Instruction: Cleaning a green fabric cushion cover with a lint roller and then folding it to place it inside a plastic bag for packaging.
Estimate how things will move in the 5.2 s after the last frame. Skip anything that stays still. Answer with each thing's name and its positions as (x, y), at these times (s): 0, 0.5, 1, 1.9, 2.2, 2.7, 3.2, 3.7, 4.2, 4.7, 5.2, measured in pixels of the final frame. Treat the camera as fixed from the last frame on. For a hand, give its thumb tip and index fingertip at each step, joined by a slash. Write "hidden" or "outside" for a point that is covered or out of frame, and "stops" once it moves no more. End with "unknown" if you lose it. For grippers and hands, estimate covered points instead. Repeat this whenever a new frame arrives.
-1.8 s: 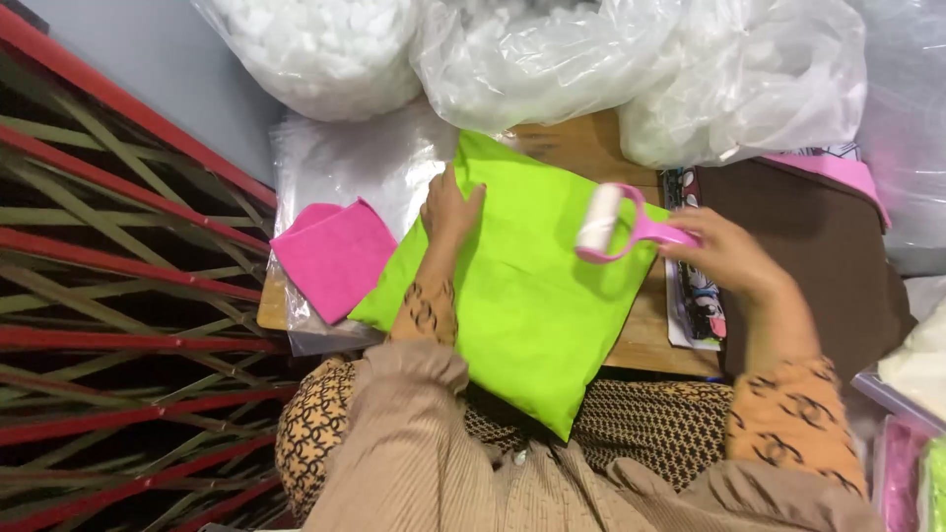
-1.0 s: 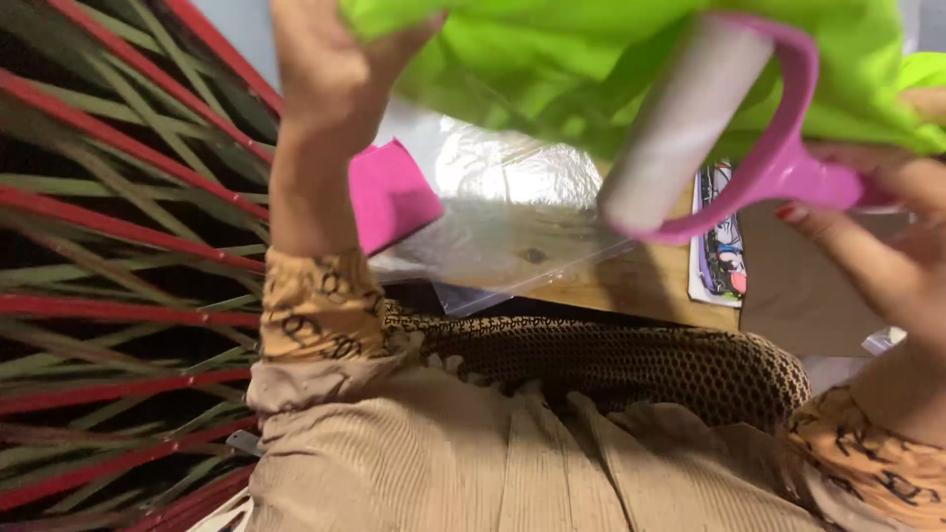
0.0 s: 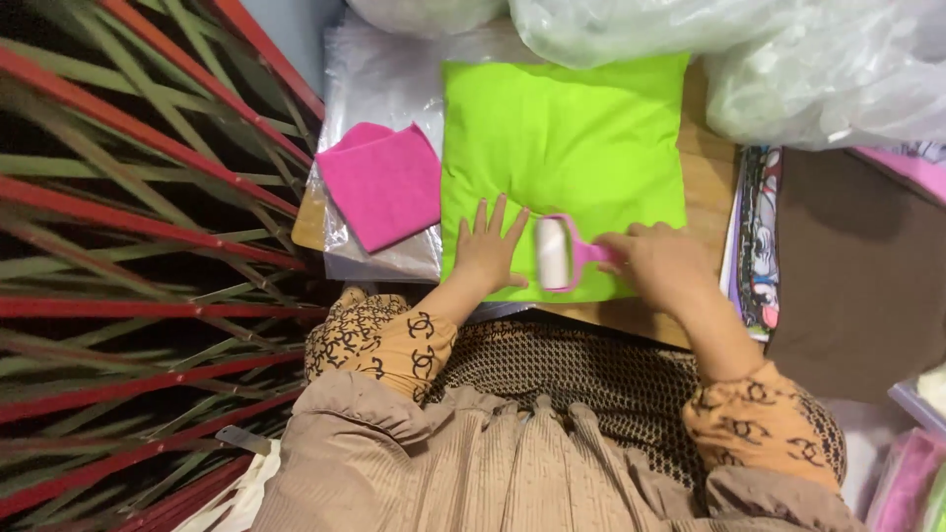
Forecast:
lime green cushion: (563, 174) (563, 174) (563, 174) (563, 174) (563, 174) (563, 174) (564, 171) (578, 164) (579, 175) (550, 202) (555, 201)
pink lint roller: (572, 254) (583, 282) (625, 249) (719, 189) (583, 217) (591, 255) (703, 155) (640, 160) (662, 141) (663, 235) (715, 250)
left hand: (527, 283)/(527, 205) (528, 288)/(528, 210) (533, 256)/(521, 214) (548, 264)/(528, 199) (539, 285)/(527, 203) (533, 285)/(526, 205) (497, 221)/(469, 196) (495, 226)/(490, 232) (524, 221)/(524, 226) (498, 211)/(499, 173) (527, 295)/(517, 206)
right hand: (613, 264)/(614, 241) (634, 296)/(627, 272) (679, 275)/(677, 247) (742, 194)/(745, 179) (637, 224)/(632, 202) (656, 270)/(646, 244) (743, 204)/(735, 186) (668, 197)/(665, 188) (686, 197)/(676, 180) (719, 271)/(703, 248) (746, 265)/(751, 248)

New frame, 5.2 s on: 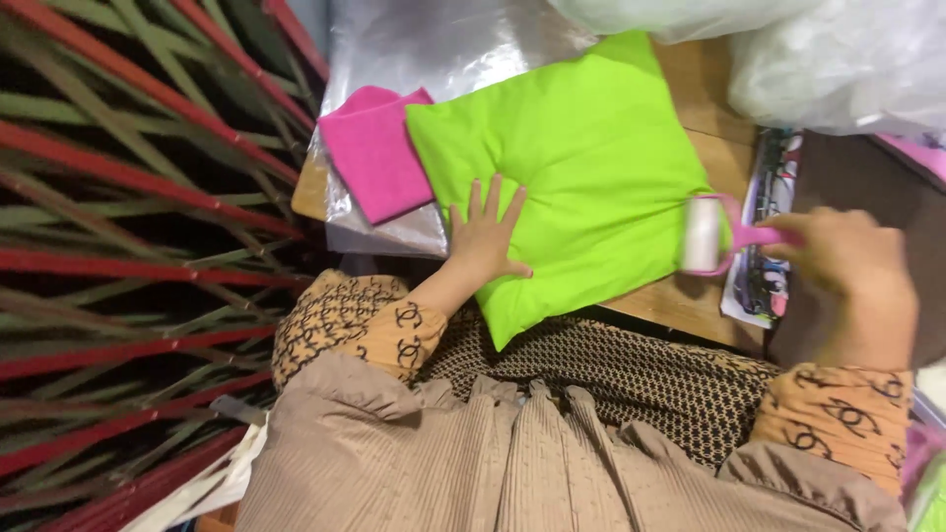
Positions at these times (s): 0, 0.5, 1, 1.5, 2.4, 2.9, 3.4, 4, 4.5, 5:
lime green cushion: (559, 185) (559, 185) (559, 185) (559, 185) (559, 185) (590, 178) (599, 184) (567, 152) (561, 147) (561, 147)
pink lint roller: (724, 236) (720, 225) (686, 191) (668, 146) (595, 235) (687, 107) (645, 127) (720, 226) (728, 215) (701, 193)
left hand: (529, 276)/(523, 183) (529, 270)/(520, 178) (531, 257)/(503, 172) (535, 249)/(500, 171) (531, 244)/(499, 171) (495, 196)/(456, 225) (484, 179)/(481, 191) (547, 169)/(530, 103) (536, 252)/(517, 175) (541, 271)/(525, 187)
right hand: (756, 253)/(761, 236) (745, 246)/(753, 226) (720, 202)/(728, 194) (699, 140)/(711, 140) (652, 236)/(644, 213) (728, 150)/(727, 132) (694, 170)/(693, 153) (774, 269)/(777, 237) (766, 238)/(769, 214) (734, 209)/(741, 186)

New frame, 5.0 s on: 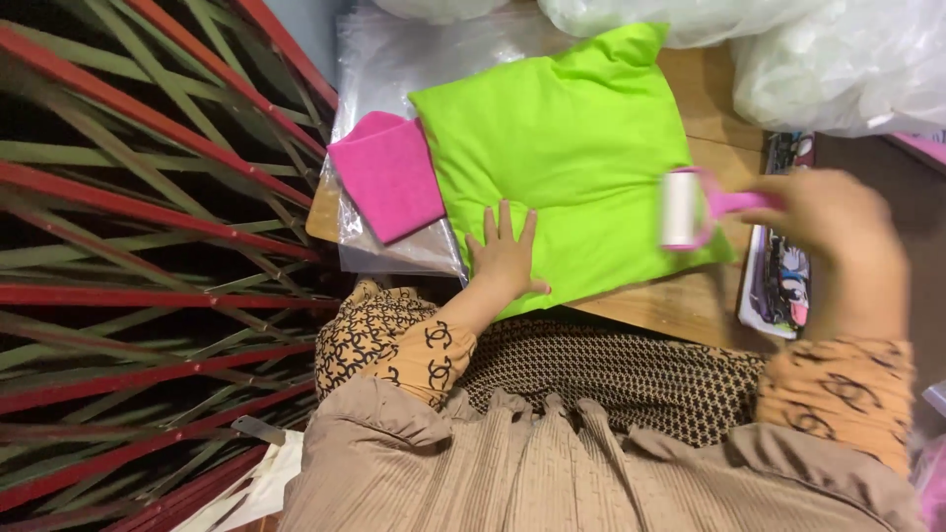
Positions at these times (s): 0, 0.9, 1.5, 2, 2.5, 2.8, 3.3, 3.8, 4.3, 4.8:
lime green cushion: (562, 170) (562, 170) (561, 181) (602, 222) (590, 237) stops
pink lint roller: (704, 207) (626, 151) (623, 171) (697, 228) (655, 227) (610, 192) (622, 132) (654, 108) (626, 219) (630, 288)
left hand: (550, 289)/(531, 209) (546, 270)/(523, 198) (492, 211)/(478, 205) (462, 205)/(463, 207) (540, 264)/(523, 198) (549, 204)/(529, 154) (536, 168)/(517, 131) (554, 185)/(535, 145) (570, 235)/(553, 197) (565, 232)/(550, 199)
right hand: (737, 222)/(743, 199) (668, 174)/(674, 152) (657, 207)/(659, 193) (763, 255)/(753, 231) (704, 238)/(698, 222) (670, 206)/(667, 177) (670, 143)/(687, 125) (695, 124)/(715, 100) (684, 234)/(685, 212) (684, 297)/(678, 275)

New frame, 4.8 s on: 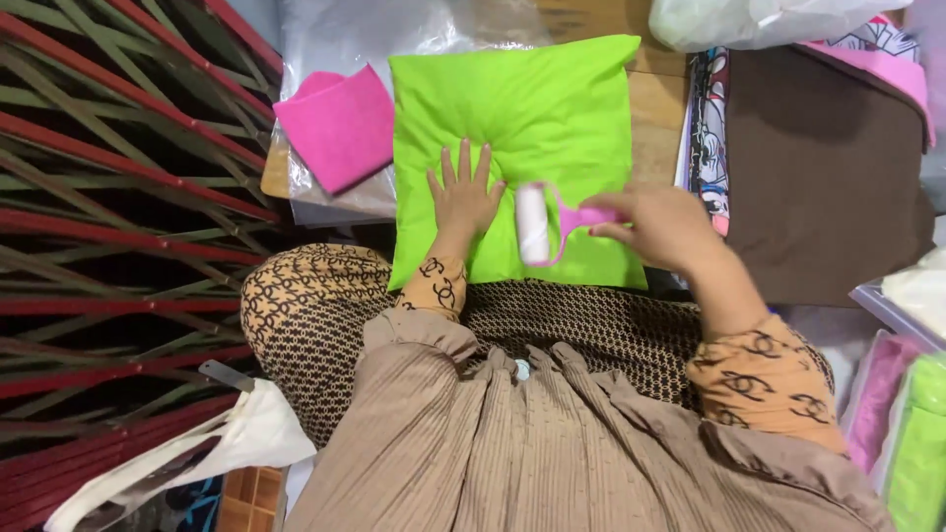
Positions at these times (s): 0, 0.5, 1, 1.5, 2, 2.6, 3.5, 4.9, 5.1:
lime green cushion: (514, 166) (514, 166) (514, 171) (497, 110) (507, 81) (489, 93) (489, 93) (516, 24) outside
pink lint roller: (554, 222) (563, 235) (590, 136) (583, 26) (516, 186) (591, 157) (523, 94) (729, 23) (769, 13)
left hand: (501, 178)/(485, 147) (505, 179)/(488, 148) (429, 173)/(404, 166) (396, 123)/(399, 135) (464, 169)/(448, 137) (472, 176)/(448, 142) (470, 123)/(448, 87) outside outside
right hand: (602, 223)/(599, 204) (617, 241)/(612, 220) (617, 168)/(621, 160) (613, 85)/(622, 66) (565, 173)/(558, 161) (634, 173)/(632, 155) (559, 106)/(567, 87) (755, 84)/(747, 55) (784, 88)/(776, 59)

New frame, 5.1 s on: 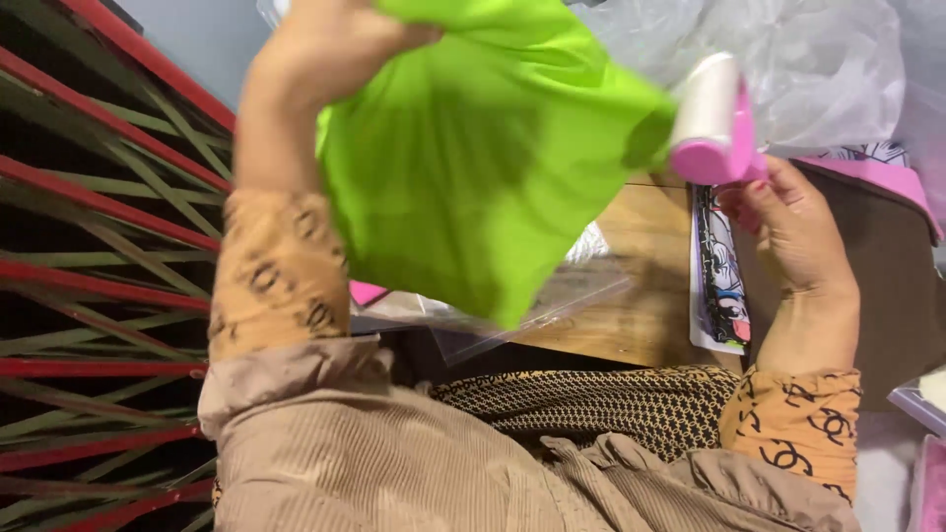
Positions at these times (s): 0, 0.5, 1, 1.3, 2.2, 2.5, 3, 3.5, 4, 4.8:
lime green cushion: (488, 148) (467, 191) (474, 184) (474, 184) (474, 184) (474, 184) (474, 184) (467, 193) (462, 149) (552, 204)
pink lint roller: (718, 133) (537, 190) (533, 184) (616, 198) (773, 208) (786, 212) (801, 229) stops
left hand: (428, 42)/outside (458, 202)/(429, 175) (455, 242)/(430, 219) (458, 246)/(435, 228) (716, 257)/(712, 208) (773, 266)/(772, 223) (616, 241)/(607, 205) (554, 277)/(520, 219) (399, 139)/(405, 126) (470, 229)/(442, 195)
right hand: (747, 187)/(736, 163) (576, 210)/(579, 192) (572, 203)/(569, 180) (641, 197)/(644, 183) (801, 241)/(812, 239) (784, 247)/(807, 238) (657, 235)/(672, 214) (572, 197)/(587, 196) (595, 177)/(616, 149) (599, 209)/(623, 169)

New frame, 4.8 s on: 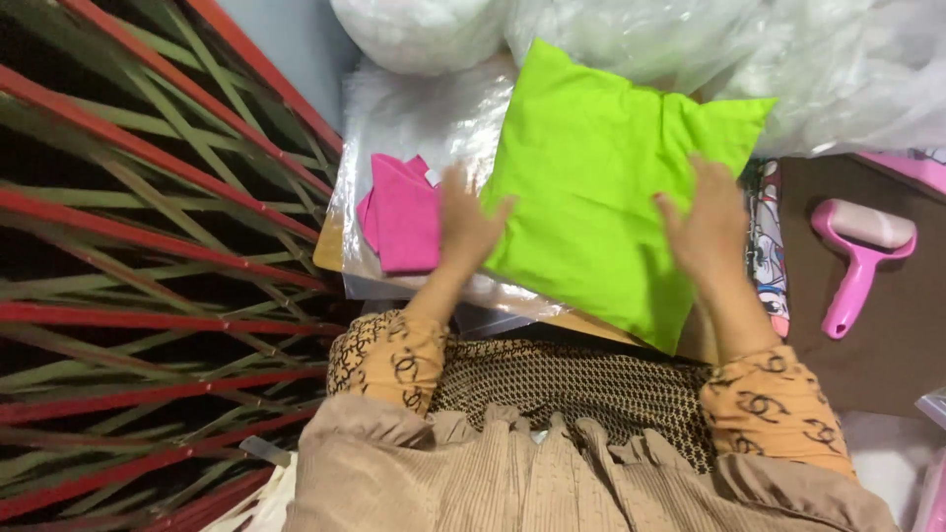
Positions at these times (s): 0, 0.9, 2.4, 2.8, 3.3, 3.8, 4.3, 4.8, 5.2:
lime green cushion: (613, 189) (599, 161) (596, 206) (623, 197) (603, 198) (598, 156) (593, 183) (631, 185) (639, 208)
left hand: (514, 204)/(489, 161) (531, 243)/(554, 206) (494, 160)/(530, 146) (499, 259)/(518, 157) (499, 172)/(488, 173) (471, 163)/(459, 145) (480, 230)/(463, 200) (559, 230)/(532, 175) (548, 237)/(520, 131)
right hand: (661, 201)/(697, 160) (656, 238)/(634, 216) (691, 231)/(666, 215) (699, 201)/(689, 201) (646, 208)/(662, 197) (688, 188)/(685, 161) (642, 229)/(636, 213) (729, 208)/(722, 186) (752, 244)/(740, 147)

